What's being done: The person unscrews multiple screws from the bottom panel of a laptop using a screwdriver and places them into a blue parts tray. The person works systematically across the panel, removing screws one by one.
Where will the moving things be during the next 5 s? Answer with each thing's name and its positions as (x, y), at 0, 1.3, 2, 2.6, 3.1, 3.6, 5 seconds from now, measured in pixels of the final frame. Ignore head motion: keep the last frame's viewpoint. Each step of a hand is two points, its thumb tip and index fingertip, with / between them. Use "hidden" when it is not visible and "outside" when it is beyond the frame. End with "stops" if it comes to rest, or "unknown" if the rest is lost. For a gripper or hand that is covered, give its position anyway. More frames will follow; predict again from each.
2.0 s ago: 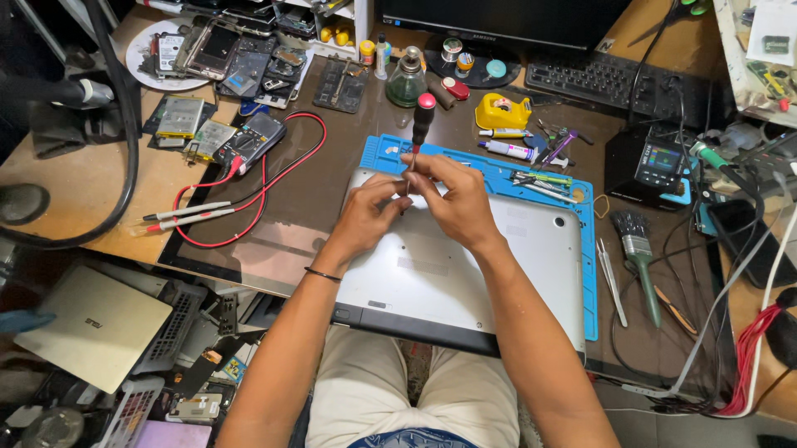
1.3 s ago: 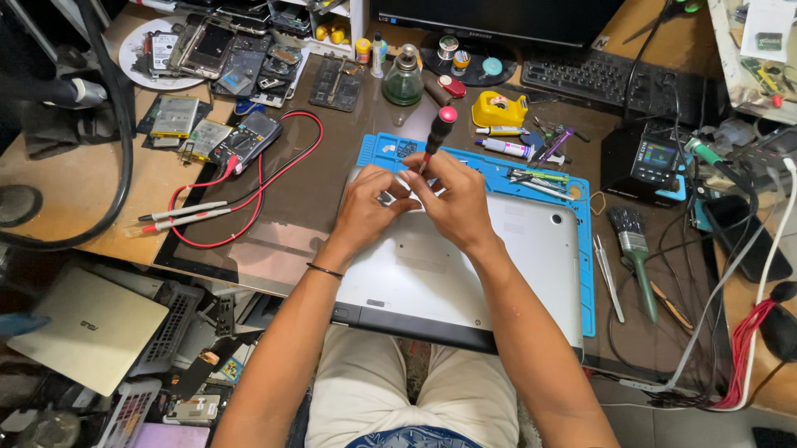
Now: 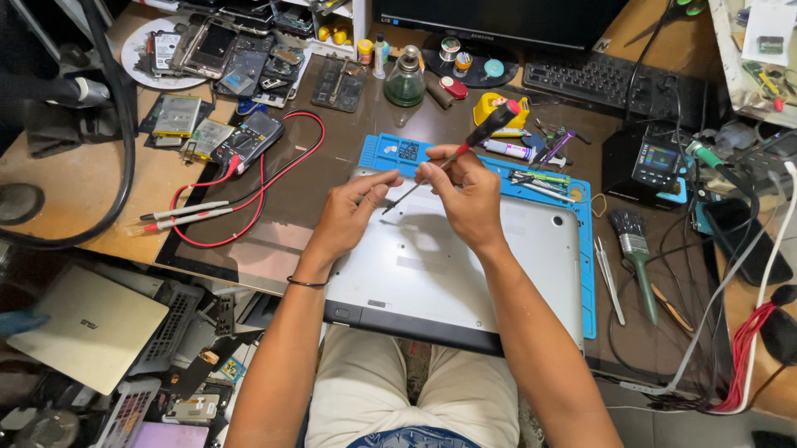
red and black screwdriver: (453, 156) (350, 153) (352, 143) (351, 138) (354, 134) (358, 138) (416, 115)
bunch of small black screws: (387, 204) hidden hidden hidden hidden hidden (357, 174)
left hand: (388, 187)/(401, 175) (360, 195)/(363, 191) (359, 187)/(365, 183) (363, 188)/(364, 183) (361, 186)/(366, 183) (359, 190)/(361, 187) (345, 175)/(345, 171)
right hand: (424, 166)/(428, 155) (337, 154)/(352, 151) (340, 140)/(339, 107) (349, 161)/(343, 151) (349, 156)/(341, 133) (351, 162)/(349, 137) (391, 138)/(394, 121)

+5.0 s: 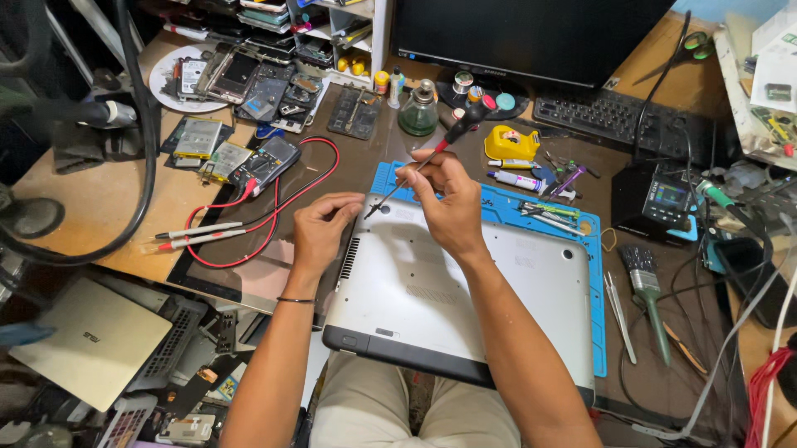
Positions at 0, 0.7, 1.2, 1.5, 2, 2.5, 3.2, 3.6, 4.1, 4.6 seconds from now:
red and black screwdriver: (435, 152) (403, 132) (376, 135) (389, 130) (380, 135) (381, 141) (379, 134) (370, 133) (390, 131) (428, 108)
bunch of small black screws: (375, 207) hidden hidden hidden hidden hidden hidden hidden hidden (385, 172)
left hand: (361, 204)/(362, 200) (387, 184)/(396, 175) (377, 185)/(385, 178) (383, 184)/(390, 177) (386, 186)/(382, 178) (384, 182)/(379, 177) (389, 183)/(381, 172) (386, 182)/(374, 176) (393, 194)/(379, 171) (382, 196)/(382, 190)
right hand: (410, 173)/(413, 157) (391, 154)/(390, 134) (374, 158)/(365, 140) (376, 115)/(389, 92) (361, 146)/(374, 119) (368, 154)/(369, 139) (373, 156)/(369, 142) (369, 158)/(367, 149) (380, 152)/(375, 142) (407, 129)/(403, 123)

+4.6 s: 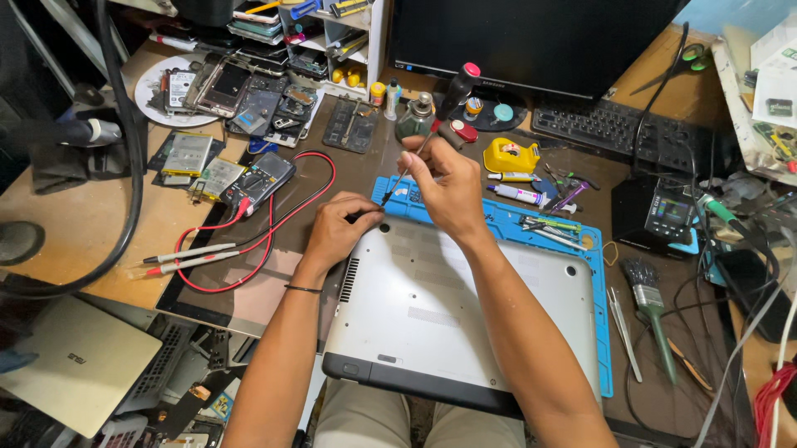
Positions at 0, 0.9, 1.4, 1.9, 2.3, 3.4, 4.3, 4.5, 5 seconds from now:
red and black screwdriver: (431, 131) (462, 153) (439, 170) (444, 167) (448, 167) (455, 168) (447, 169) (451, 174) (443, 172)
bunch of small black screws: (386, 197) (428, 209) hidden hidden hidden hidden hidden hidden hidden
left hand: (381, 216)/(381, 211) (389, 202)/(400, 192) (420, 216)/(427, 209) (430, 209)/(435, 204) (429, 209)/(437, 205) (439, 205)/(447, 199) (443, 211)/(429, 204) (453, 216)/(441, 203) (445, 212)/(430, 205)
right hand: (408, 152)/(405, 146) (442, 171)/(440, 165) (425, 187)/(422, 185) (435, 189)/(424, 172) (442, 145)/(471, 120) (442, 174)/(444, 155) (434, 184)/(436, 163) (438, 180)/(439, 162) (437, 185)/(434, 175)

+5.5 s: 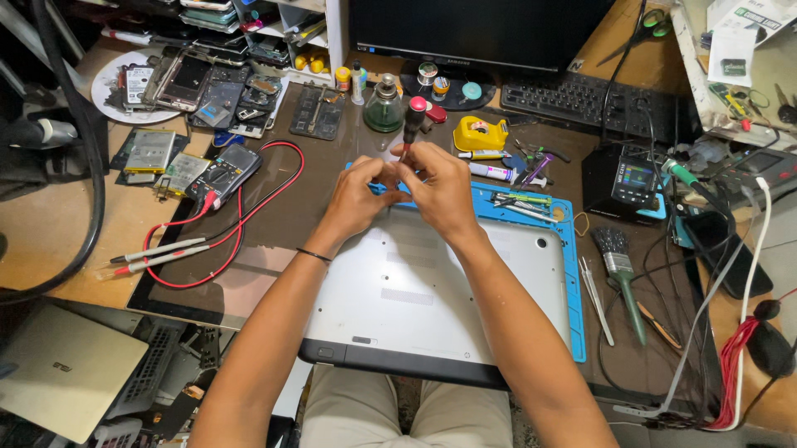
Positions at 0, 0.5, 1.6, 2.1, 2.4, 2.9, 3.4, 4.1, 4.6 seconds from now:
red and black screwdriver: (405, 149) (432, 137) (589, 217) (564, 270) (562, 311) (575, 339) (614, 358) (646, 369) (678, 361)
bunch of small black screws: hidden (395, 194) (477, 272) (456, 302) (474, 354) hidden hidden hidden hidden
left hand: (411, 197)/(392, 187) (391, 211)/(390, 199) (421, 280)/(431, 238) (476, 313)/(485, 293) (478, 367)/(479, 355) (485, 395)/(453, 391) (509, 378)/(469, 390) (514, 294)/(486, 298) (467, 175)/(458, 176)
right hand: (395, 163)/(392, 153) (418, 153)/(417, 125) (568, 223)/(577, 208) (549, 274)/(555, 259) (550, 316)/(554, 298) (562, 346)/(563, 331) (600, 364)/(603, 349) (640, 370)/(647, 360) (663, 345)/(670, 346)

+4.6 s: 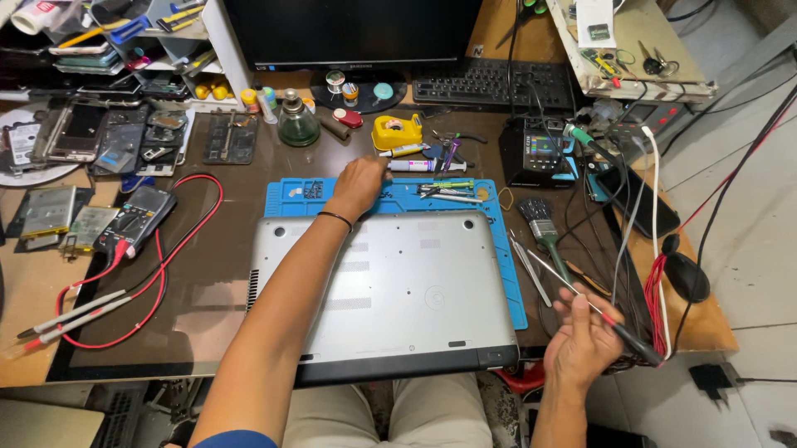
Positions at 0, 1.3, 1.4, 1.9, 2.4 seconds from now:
red and black screwdriver: (595, 309) (599, 307) (577, 306) hidden hidden
left hand: (388, 173)/(380, 176) (293, 237)/(296, 232) (269, 253)/(272, 247) (248, 297)/(249, 285) (251, 299)/(254, 290)
right hand: (581, 297)/(587, 296) (566, 353)/(592, 293) (574, 393)/(566, 289) (543, 294)/(534, 275) (534, 273)/(535, 264)

